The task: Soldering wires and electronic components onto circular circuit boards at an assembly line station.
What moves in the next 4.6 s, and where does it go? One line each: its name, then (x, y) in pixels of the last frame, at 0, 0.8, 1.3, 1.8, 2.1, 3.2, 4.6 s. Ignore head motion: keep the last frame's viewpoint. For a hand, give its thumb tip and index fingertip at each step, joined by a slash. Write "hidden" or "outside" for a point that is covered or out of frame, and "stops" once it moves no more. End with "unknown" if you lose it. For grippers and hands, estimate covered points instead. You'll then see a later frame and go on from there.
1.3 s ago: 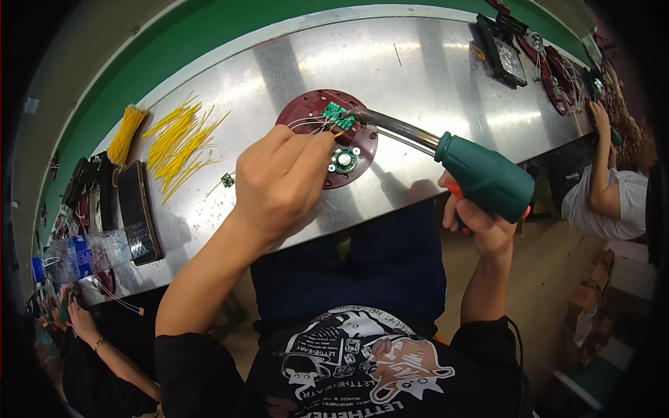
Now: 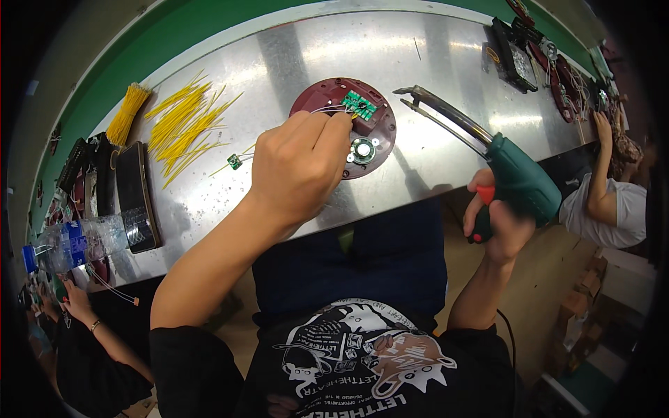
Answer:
green soldering gun: (516, 175) (513, 162) (504, 169) (509, 111) (510, 103) (503, 86) (498, 80)
thin silver solder wire: hidden hidden hidden hidden hidden (477, 151) (464, 157)
left hand: (340, 131)/(342, 127) (344, 129)/(346, 122) (347, 133)/(347, 125) (283, 90)/(278, 83) (318, 108)/(299, 78) (461, 192)/(484, 170) (472, 237)/(483, 206)
right hand: (492, 199)/(487, 152) (492, 185)/(488, 144) (485, 197)/(481, 161) (484, 131)/(482, 117) (489, 112)/(475, 111) (485, 103)/(481, 106) (478, 102)/(476, 108)

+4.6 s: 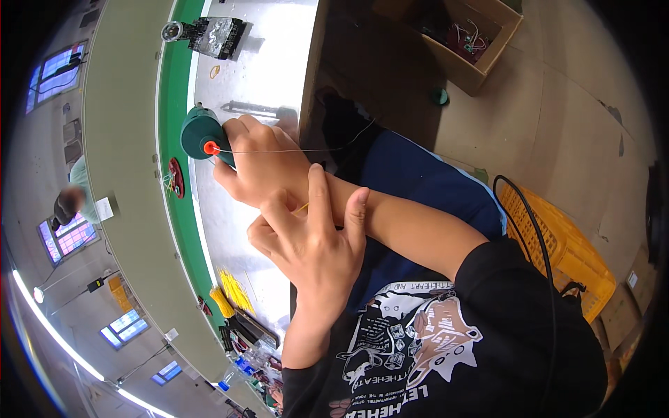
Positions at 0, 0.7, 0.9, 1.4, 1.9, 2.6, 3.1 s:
green soldering gun: (203, 136) (225, 106) (222, 109) (157, 217) (174, 231) (311, 192) (315, 225)
short yellow wire: (301, 208) (235, 197) (251, 183) (214, 283) (226, 296) (312, 275) (314, 286)
thin silver solder wire: (293, 150) (312, 131) (320, 123) (249, 189) (268, 203) (318, 171) (369, 147)
left hand: (360, 193)/(321, 174) (250, 184)/(233, 184) (270, 173)/(252, 152) (224, 267)/(216, 237) (228, 285)/(218, 256) (334, 265)/(312, 239) (334, 289)/(326, 258)
right hand: (223, 161)/(236, 148) (224, 147)/(235, 139) (223, 145)/(221, 146) (302, 214)/(271, 157) (415, 118)/(405, 70) (275, 143)/(285, 138) (296, 70)/(304, 73)

